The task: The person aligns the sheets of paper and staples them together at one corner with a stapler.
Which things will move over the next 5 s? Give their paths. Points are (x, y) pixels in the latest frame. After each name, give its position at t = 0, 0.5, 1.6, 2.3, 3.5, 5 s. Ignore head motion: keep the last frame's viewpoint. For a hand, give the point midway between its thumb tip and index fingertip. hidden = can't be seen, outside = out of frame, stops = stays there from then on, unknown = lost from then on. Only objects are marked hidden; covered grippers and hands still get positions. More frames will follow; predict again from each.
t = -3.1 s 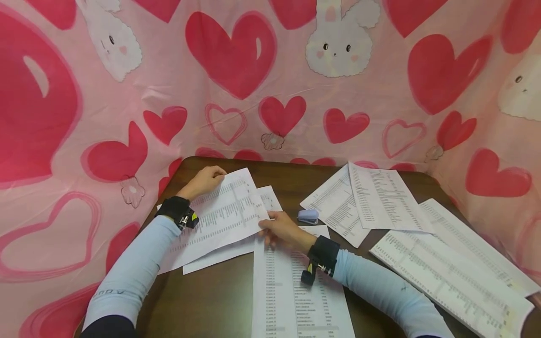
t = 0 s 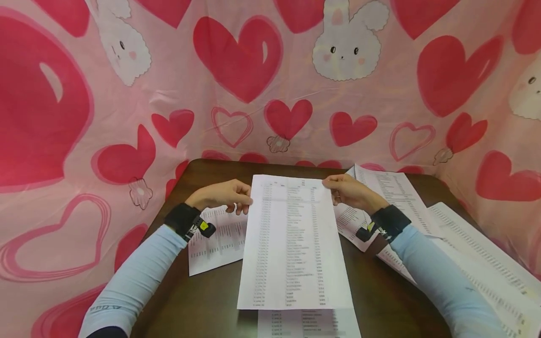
printed paper sheet: (293, 235) (300, 249) (302, 275) (304, 287) (305, 294) (305, 292)
left hand: (245, 206) (248, 219) (250, 241) (254, 251) (254, 253) (248, 181)
right hand: (320, 186) (324, 195) (325, 215) (325, 225) (323, 232) (304, 190)

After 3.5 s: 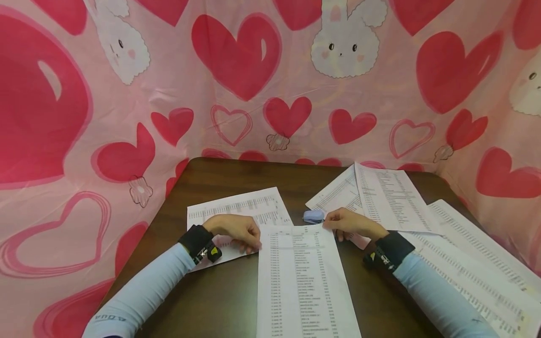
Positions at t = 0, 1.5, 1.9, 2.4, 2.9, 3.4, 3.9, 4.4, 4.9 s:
printed paper sheet: (239, 207) (239, 207) (239, 207) (239, 207) (239, 207) (239, 207) (238, 221) (234, 218) (234, 216)
left hand: (253, 250) (247, 179) (243, 175) (246, 178) (240, 183) (235, 191) (233, 197) (231, 200) (228, 196)
right hand: (322, 229) (303, 188) (289, 186) (277, 191) (277, 192) (276, 197) (276, 199) stops

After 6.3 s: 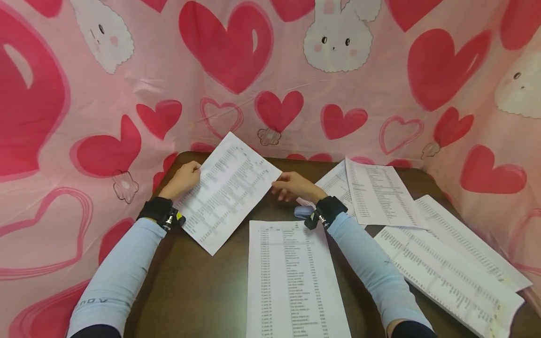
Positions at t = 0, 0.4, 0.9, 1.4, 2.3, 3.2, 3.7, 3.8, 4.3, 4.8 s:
printed paper sheet: (225, 191) (234, 184) (243, 182) (258, 179) (275, 197) (283, 220) (289, 239) (290, 241) (295, 260) (293, 273)
left hand: (196, 170) (200, 166) (208, 165) (221, 165) (240, 160) (241, 183) (240, 201) (241, 203) (245, 219) (243, 230)
right hand: (270, 186) (273, 171) (283, 161) (299, 157) (311, 169) (321, 188) (324, 201) (324, 203) (326, 216) (322, 227)

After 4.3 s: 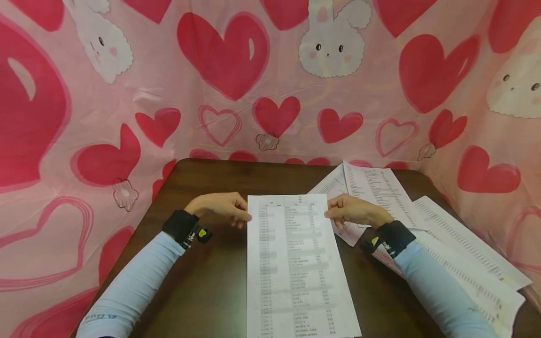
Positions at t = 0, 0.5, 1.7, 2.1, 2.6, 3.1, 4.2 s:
printed paper sheet: (294, 263) (293, 276) (292, 285) stops
left hand: (244, 223) (243, 234) (243, 248) (242, 241) (261, 211) (291, 202) (339, 206)
right hand: (324, 218) (321, 230) (320, 245) (323, 238) (334, 212) (347, 203) (376, 194)

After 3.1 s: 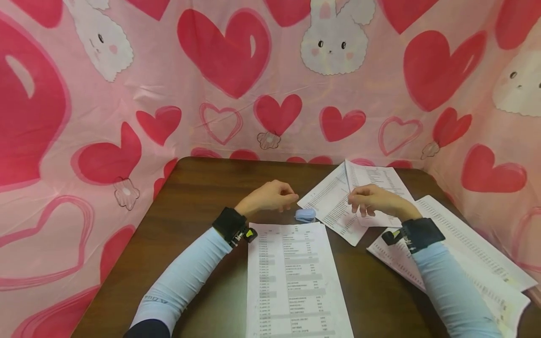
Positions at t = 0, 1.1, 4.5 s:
printed paper sheet: (380, 185) (380, 185) (362, 192)
left hand: (292, 201) (341, 206) (337, 193)
right hand: (349, 203) (379, 193) (399, 201)

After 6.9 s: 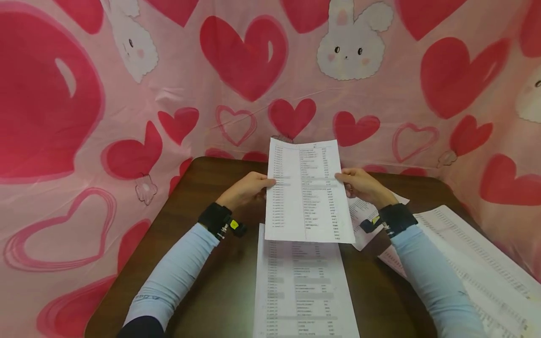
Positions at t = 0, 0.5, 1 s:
printed paper sheet: (306, 191) (304, 194) (307, 207)
left hand: (273, 184) (265, 170) (265, 178)
right hand: (332, 176) (328, 179) (333, 191)

